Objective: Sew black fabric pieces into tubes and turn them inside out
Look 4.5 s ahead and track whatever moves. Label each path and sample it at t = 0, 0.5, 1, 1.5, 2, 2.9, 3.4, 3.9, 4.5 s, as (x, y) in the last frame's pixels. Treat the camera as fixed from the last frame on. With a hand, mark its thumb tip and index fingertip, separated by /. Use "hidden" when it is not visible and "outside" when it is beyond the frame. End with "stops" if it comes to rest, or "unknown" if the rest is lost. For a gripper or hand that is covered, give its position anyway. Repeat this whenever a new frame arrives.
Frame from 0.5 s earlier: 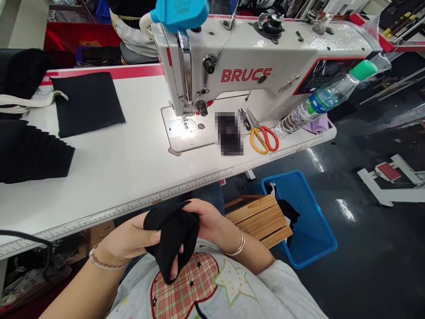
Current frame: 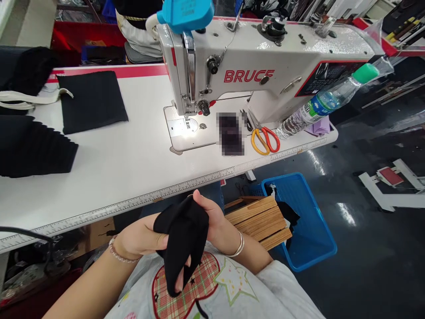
black fabric tube: (183, 236) (191, 251) (184, 210) (180, 207) (179, 215) (182, 225) (186, 235) (193, 234) (186, 207)
left hand: (175, 244)/(183, 254) (185, 259)/(197, 264) (183, 211)/(200, 208) (175, 210)/(187, 205) (167, 220)/(184, 241) (176, 233)/(193, 248) (179, 254)/(192, 257) (189, 262)/(199, 264) (187, 221)/(203, 196)
right hand: (189, 185)/(177, 210) (183, 205)/(184, 212) (199, 213)/(193, 200) (199, 209)/(193, 214) (204, 199)/(197, 200) (197, 202)/(183, 194) (200, 215)/(184, 208) (200, 213)/(183, 219) (205, 192)/(201, 195)

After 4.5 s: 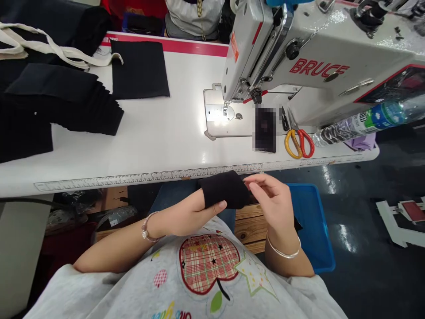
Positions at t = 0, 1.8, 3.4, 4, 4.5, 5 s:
black fabric tube: (225, 191) (226, 207) (230, 226) (228, 225) (225, 188) (215, 159)
right hand: (247, 181)/(240, 183) (233, 193)/(234, 197) (236, 217)/(225, 217) (221, 234)/(224, 220) (281, 206)/(231, 184) (229, 173)/(227, 176)

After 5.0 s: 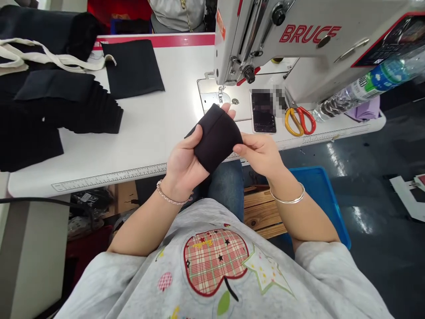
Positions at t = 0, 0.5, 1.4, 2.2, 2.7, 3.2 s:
black fabric tube: (216, 137) (202, 128) (201, 127) (206, 125) (211, 120) (206, 124)
left hand: (199, 125)/(213, 105) (187, 118)/(205, 98) (208, 125)/(213, 106) (207, 119)/(219, 102) (216, 119)/(228, 103) (220, 124)/(218, 107)
right hand: (231, 146)/(229, 154) (218, 155)/(211, 152) (218, 158)/(216, 151) (222, 159)/(218, 166) (226, 153)/(220, 149) (217, 151)/(213, 148)

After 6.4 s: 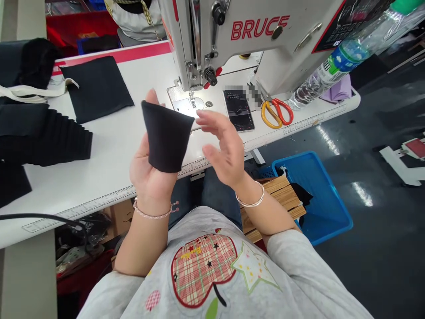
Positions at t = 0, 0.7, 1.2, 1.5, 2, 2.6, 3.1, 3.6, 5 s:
black fabric tube: (167, 136) (180, 147) (160, 145) (156, 140) (162, 145) stops
left hand: (151, 127)/(148, 98) (164, 138)/(164, 113) (144, 137)/(138, 113) (144, 138)/(145, 122) (155, 140)/(155, 126) (157, 143)/(158, 127) stops
right hand: (214, 143)/(193, 130) (197, 138)/(203, 148) (199, 142)/(193, 134) (195, 148)/(193, 144) stops

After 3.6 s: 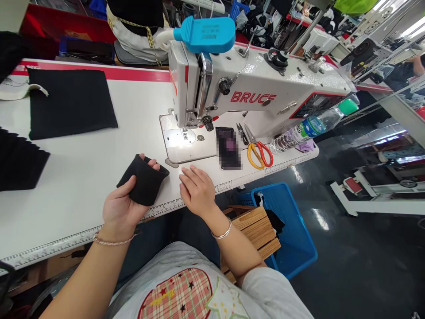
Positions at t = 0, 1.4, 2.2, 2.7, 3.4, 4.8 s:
black fabric tube: (145, 181) (144, 180) (144, 180) (145, 179) (144, 180) (162, 281)
right hand: (181, 184)/(178, 176) (181, 184)/(178, 177) (191, 185)/(186, 179) (224, 160)/(234, 146) (213, 195)/(208, 190) (176, 258)/(158, 254)

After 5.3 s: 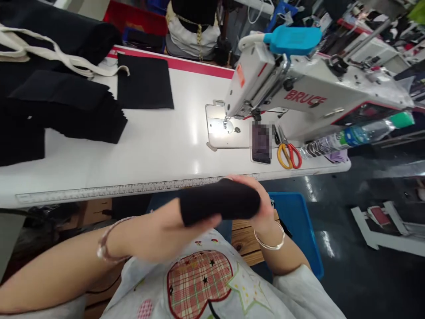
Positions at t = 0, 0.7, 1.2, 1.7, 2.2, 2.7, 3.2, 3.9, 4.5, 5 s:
black fabric tube: (219, 200) (206, 167) (205, 169) (204, 171) (209, 171) (211, 172) (214, 175) (224, 174) (229, 174) (226, 173)
right hand: (262, 206)/(223, 175) (229, 169)/(225, 178) (213, 185)/(219, 183) (210, 189)/(217, 188) (211, 196)/(216, 183) (211, 198)/(219, 186) (215, 196)/(222, 188) (233, 180)/(239, 193) (230, 179)/(230, 175) (229, 177)/(228, 173)

